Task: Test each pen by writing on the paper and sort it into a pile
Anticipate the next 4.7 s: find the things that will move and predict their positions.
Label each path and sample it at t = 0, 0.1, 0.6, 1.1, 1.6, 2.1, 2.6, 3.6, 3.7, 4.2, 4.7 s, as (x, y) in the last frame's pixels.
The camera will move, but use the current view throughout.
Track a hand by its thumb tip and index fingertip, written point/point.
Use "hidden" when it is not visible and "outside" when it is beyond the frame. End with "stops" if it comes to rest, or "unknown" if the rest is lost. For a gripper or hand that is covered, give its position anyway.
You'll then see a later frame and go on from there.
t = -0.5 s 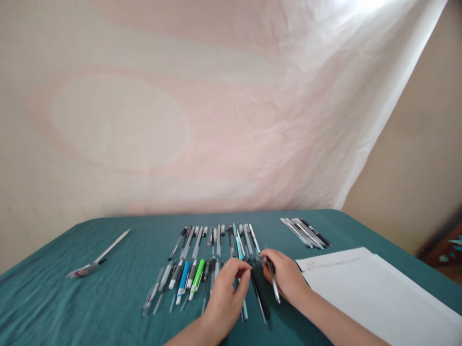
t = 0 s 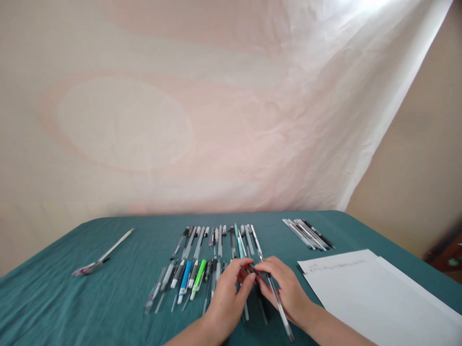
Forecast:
clear pen with black grip: (278, 302) (278, 301) (274, 304) (276, 307) (267, 300) (251, 273) (248, 278) (239, 283) (238, 282) (237, 263) (275, 226)
clear and black pen cap: (251, 269) (251, 270) (243, 263) (249, 269) (242, 263) (230, 254) (231, 258) (233, 258) (233, 258) (221, 249) (263, 217)
left hand: (253, 276)/(254, 265) (253, 274)/(255, 269) (241, 258)/(242, 256) (248, 264)/(252, 261) (251, 268)/(248, 256) (240, 259)/(229, 242) (248, 270)/(229, 246) (250, 273)/(232, 247) (249, 271)/(231, 247) (237, 256)/(216, 237) (252, 286)/(253, 259)
right hand: (263, 278)/(255, 270) (262, 281)/(254, 272) (267, 294)/(255, 281) (264, 293)/(258, 288) (259, 298)/(252, 283) (261, 283)/(253, 271) (260, 287)/(252, 277) (261, 291)/(255, 281) (261, 290)/(254, 280) (258, 276)/(253, 273) (289, 237)/(288, 240)

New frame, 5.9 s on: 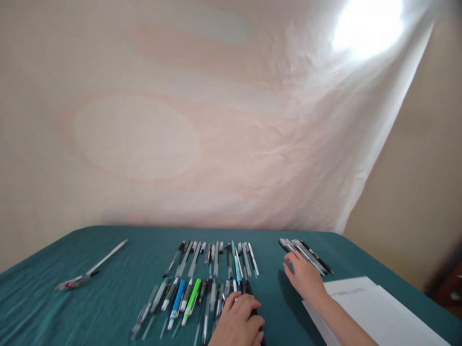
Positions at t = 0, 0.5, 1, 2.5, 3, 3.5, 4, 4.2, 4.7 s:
white and pale blue pen: (253, 259) (253, 254) (269, 263) (261, 272) (261, 276) (257, 273) (259, 277) stops
thin ink refill: hidden hidden hidden (288, 229) (282, 232) (268, 244) hidden hidden hidden
small pen tip cone: hidden hidden hidden hidden hidden hidden (249, 249) (249, 249) (262, 243)
left hand: (260, 335)/(264, 328) (260, 331)/(264, 330) (256, 324)/(264, 323) (250, 299)/(255, 298) (250, 301)/(256, 300) (250, 300)/(253, 296) (251, 302)/(255, 301) stops
right hand: (288, 263)/(285, 262) (257, 260)/(256, 256) (276, 272)/(273, 271) (284, 233)/(284, 239) (278, 238)/(279, 243) (277, 235)/(270, 243) (252, 252)/(248, 249) (250, 253)/(247, 251) (263, 243)/(263, 245)

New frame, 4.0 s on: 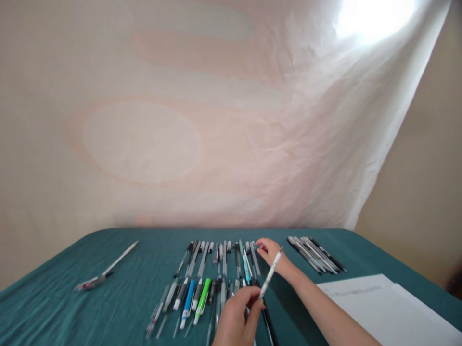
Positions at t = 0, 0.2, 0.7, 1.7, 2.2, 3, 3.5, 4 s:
small pen tip cone: (257, 247) (257, 248) (270, 242) (286, 254) (284, 252) (280, 251) (280, 249) (277, 246)
right hand: (260, 251)/(257, 248) (259, 252)/(256, 250) (272, 241)/(271, 243) (288, 255)/(281, 242) (285, 253)/(280, 243) (281, 250)/(273, 251) (284, 248)/(276, 254) (282, 250)/(274, 249)

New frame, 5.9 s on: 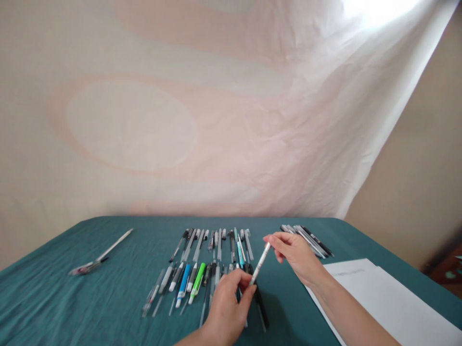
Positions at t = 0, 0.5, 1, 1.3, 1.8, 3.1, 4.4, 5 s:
white and pale blue pen: (260, 263) (260, 261) (322, 255) (349, 261) (358, 271) (348, 268) stops
left hand: (250, 286)/(252, 289) (255, 291)/(256, 285) (275, 335)/(277, 304) (275, 336)/(277, 307) (275, 332)/(278, 310) (270, 322)/(278, 312) (267, 313)/(275, 306) (269, 312)/(278, 303)
right hand: (269, 237)/(267, 246) (268, 250)/(256, 242) (307, 259)/(303, 260) (332, 260)/(327, 263) (333, 265)/(332, 269) (330, 267)/(331, 274) stops

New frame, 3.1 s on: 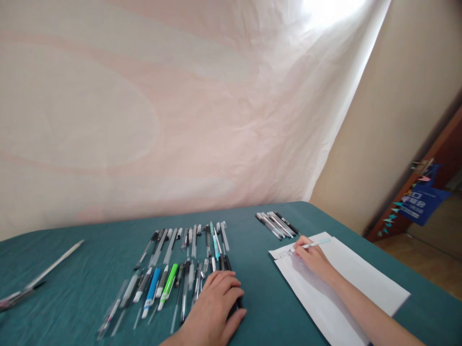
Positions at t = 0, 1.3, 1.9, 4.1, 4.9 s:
white and pale blue pen: (310, 245) (310, 245) (311, 244) (246, 231) (256, 253)
clear pen cap: hidden hidden hidden (234, 228) (238, 247)
right hand: (297, 247)/(298, 252) (297, 247)/(298, 252) (298, 246)/(299, 251) (239, 235)/(236, 226) (244, 256)/(241, 243)

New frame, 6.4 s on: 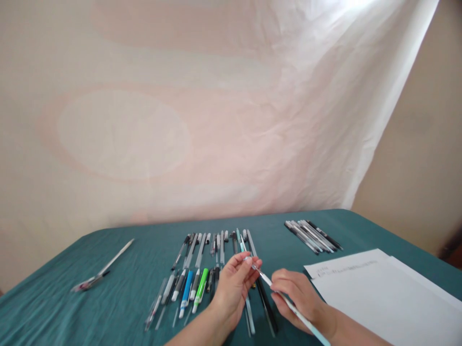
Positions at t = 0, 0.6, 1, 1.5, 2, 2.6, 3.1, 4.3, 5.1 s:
white and pale blue pen: (291, 306) (287, 299) (276, 294) (263, 275) (262, 276) (256, 269) (309, 224) (328, 236) (327, 235)
clear pen cap: (252, 263) (257, 262) (250, 260) (242, 256) (241, 258) (235, 254) (294, 210) hidden hidden
left hand: (252, 259)/(247, 256) (264, 270)/(257, 253) (260, 265)/(250, 250) (255, 262)/(240, 246) (257, 266)/(239, 248) (250, 260)/(230, 243) (266, 294)/(270, 272) (267, 305)/(280, 297) (266, 310)/(281, 302)
right hand: (278, 296)/(270, 291) (274, 289)/(265, 286) (272, 301)/(260, 285) (273, 292)/(262, 285) (271, 293)/(260, 290) (271, 283)/(260, 274) (318, 234)/(316, 235) (337, 237)/(334, 239) (261, 248)/(259, 237)

